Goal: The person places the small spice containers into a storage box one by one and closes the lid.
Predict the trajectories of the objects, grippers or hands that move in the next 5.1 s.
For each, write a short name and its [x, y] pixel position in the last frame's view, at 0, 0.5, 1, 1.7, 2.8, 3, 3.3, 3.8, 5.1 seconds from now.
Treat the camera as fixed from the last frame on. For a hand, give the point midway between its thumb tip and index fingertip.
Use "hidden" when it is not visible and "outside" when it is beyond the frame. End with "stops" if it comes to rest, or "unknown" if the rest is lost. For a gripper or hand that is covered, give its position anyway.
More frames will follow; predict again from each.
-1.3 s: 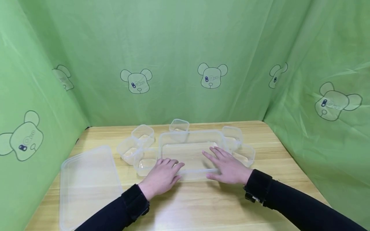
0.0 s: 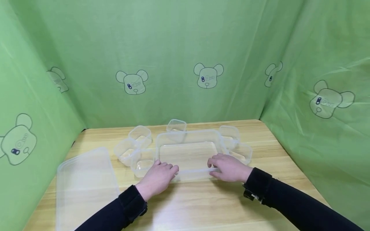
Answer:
right hand: [219, 170] [219, 169] [223, 158] [233, 149] [240, 152] [239, 155] [239, 156] [241, 157] [248, 153]

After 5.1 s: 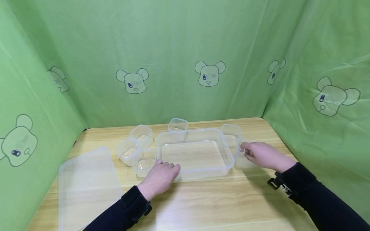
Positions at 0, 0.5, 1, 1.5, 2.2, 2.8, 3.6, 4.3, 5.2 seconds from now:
small clear plastic spice container: [246, 154] [247, 147] [244, 141] [235, 135] [220, 134] [215, 139] [214, 148] [214, 149] [212, 145]
right hand: [250, 152] [252, 147] [248, 141] [240, 137] [226, 137] [222, 141] [223, 152] stops

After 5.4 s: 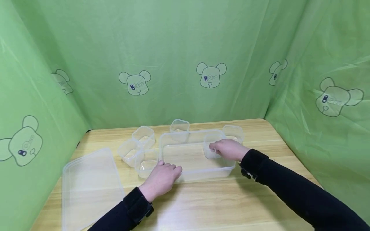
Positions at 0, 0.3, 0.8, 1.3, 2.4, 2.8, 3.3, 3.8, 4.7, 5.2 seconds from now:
right hand: [225, 151] [225, 150] [224, 148] [224, 148] [224, 149] [223, 149] [221, 147] [226, 140] [235, 135] [236, 136]

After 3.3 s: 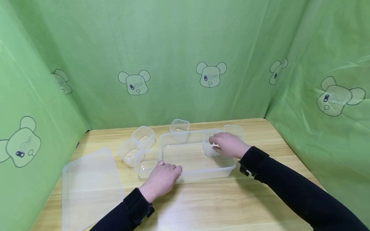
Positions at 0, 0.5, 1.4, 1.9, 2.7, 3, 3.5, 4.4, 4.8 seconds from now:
right hand: [221, 147] [226, 140] [235, 134] [236, 136] [236, 138] [237, 139] [238, 137] [241, 136] [243, 132]

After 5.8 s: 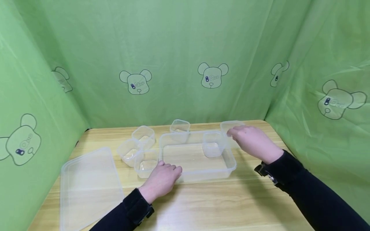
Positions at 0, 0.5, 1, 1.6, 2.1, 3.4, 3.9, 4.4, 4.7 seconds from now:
small clear plastic spice container: [232, 135] [226, 138] [223, 143] [220, 151] [219, 156] [220, 163] stops
right hand: [239, 136] [234, 140] [231, 145] [227, 151] [226, 155] [227, 163] [226, 165] stops

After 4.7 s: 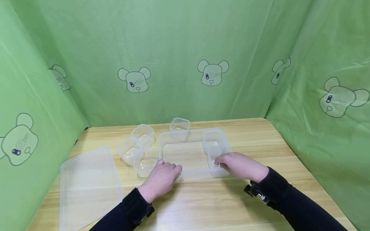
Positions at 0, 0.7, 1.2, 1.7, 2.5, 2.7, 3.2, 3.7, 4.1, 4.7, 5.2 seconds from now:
right hand: [227, 165] [227, 165] [227, 165] [228, 165] [228, 158] [226, 155] [218, 144] [206, 134] [197, 130] [187, 124] [184, 127]

